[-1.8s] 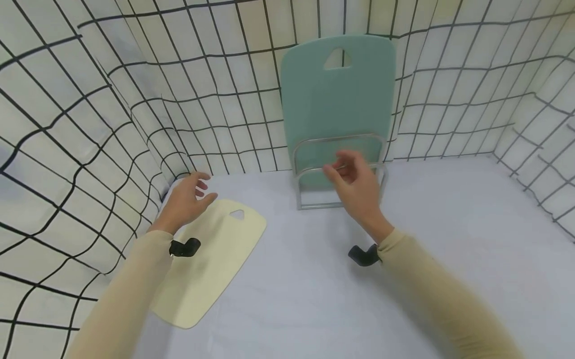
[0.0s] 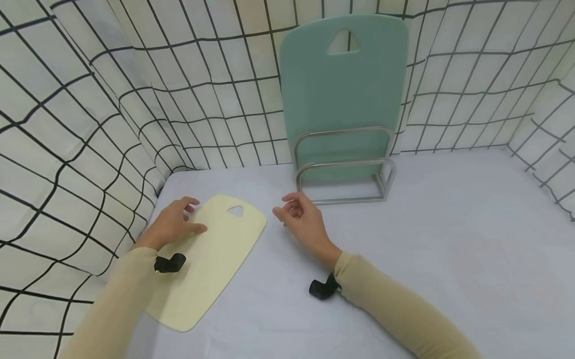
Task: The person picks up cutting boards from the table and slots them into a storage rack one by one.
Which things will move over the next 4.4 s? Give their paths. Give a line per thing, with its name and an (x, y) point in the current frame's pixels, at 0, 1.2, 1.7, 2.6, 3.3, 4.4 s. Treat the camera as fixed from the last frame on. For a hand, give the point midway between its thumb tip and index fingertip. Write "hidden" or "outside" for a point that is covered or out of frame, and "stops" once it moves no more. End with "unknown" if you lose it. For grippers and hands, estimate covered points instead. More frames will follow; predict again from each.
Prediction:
left hand: (194, 214) (192, 219) (192, 219) (191, 219) (192, 222) (188, 226)
right hand: (268, 206) (248, 234) (250, 235) stops

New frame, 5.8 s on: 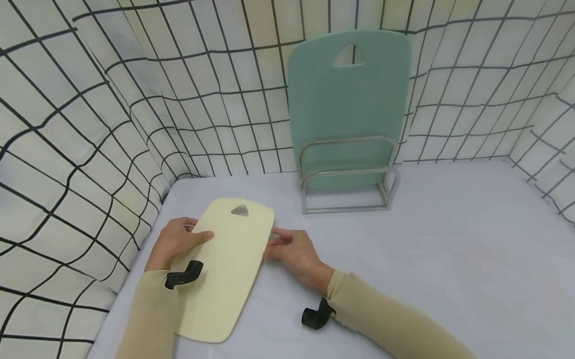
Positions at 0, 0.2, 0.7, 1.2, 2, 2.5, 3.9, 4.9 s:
cream cutting board: (223, 267) (224, 267) (226, 265) (228, 265) (231, 262) (234, 259) (236, 254) (239, 247)
left hand: (194, 229) (195, 229) (192, 229) (194, 229) (196, 226) (197, 225) (196, 221) (195, 216)
right hand: (256, 241) (257, 238) (261, 237) (263, 235) (267, 230) (265, 225) (268, 220) (272, 214)

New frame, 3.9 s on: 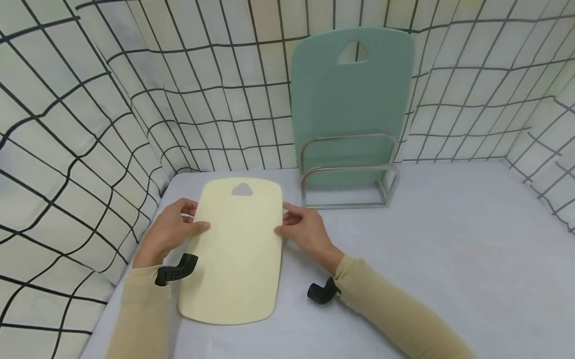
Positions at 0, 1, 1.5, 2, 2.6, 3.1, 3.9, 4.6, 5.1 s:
cream cutting board: (235, 249) (239, 242) (240, 238) (240, 235) (240, 232) (241, 229) (243, 224) (243, 220) (243, 217)
left hand: (196, 215) (195, 210) (194, 208) (192, 206) (193, 202) (191, 201) (191, 198) (191, 195) (189, 193)
right hand: (269, 216) (272, 209) (273, 208) (274, 205) (276, 202) (276, 201) (279, 196) (280, 193) (279, 190)

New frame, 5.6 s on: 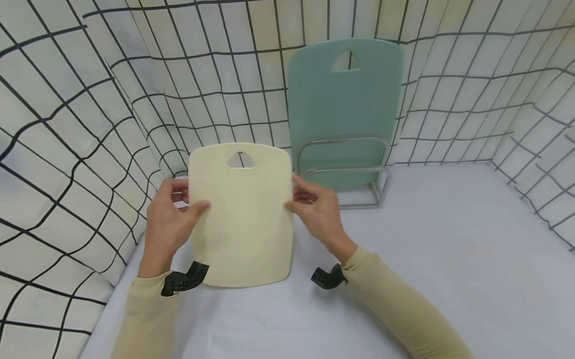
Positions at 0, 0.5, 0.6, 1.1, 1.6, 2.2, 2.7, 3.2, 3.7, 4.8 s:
cream cutting board: (242, 215) (238, 210) (239, 209) (239, 205) (240, 201) (240, 197) (240, 195) (240, 188) (236, 183) (230, 175)
left hand: (189, 192) (185, 192) (186, 192) (185, 190) (185, 188) (186, 186) (184, 184) (183, 179) (177, 175) (170, 167)
right hand: (278, 189) (276, 185) (276, 184) (277, 181) (278, 180) (279, 177) (279, 173) (279, 168) (276, 162) (273, 153)

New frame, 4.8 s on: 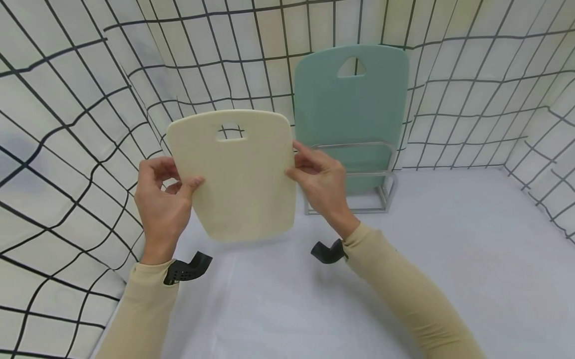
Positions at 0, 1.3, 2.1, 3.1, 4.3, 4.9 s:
cream cutting board: (237, 177) (240, 169) (240, 169) (241, 172) (244, 164) (247, 159)
left hand: (180, 170) (185, 162) (186, 165) (190, 171) (193, 163) (196, 158)
right hand: (279, 157) (283, 149) (282, 150) (282, 153) (283, 148) (287, 144)

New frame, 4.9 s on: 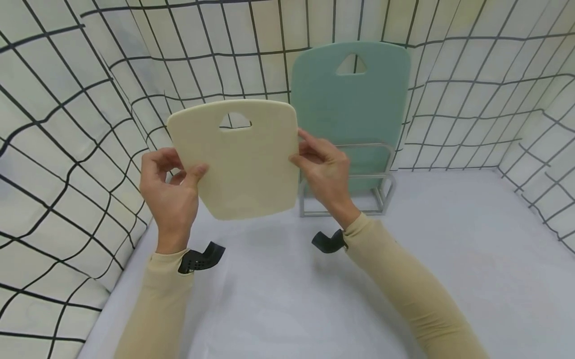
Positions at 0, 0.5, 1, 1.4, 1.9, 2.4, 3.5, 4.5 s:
cream cutting board: (241, 161) (242, 157) (245, 155) (247, 153) (256, 150) (261, 149) (275, 148) (283, 147)
left hand: (185, 159) (187, 155) (190, 152) (192, 149) (202, 147) (207, 145) (221, 143) (231, 145)
right hand: (284, 145) (284, 141) (286, 139) (288, 136) (295, 135) (300, 134) (312, 132) (320, 133)

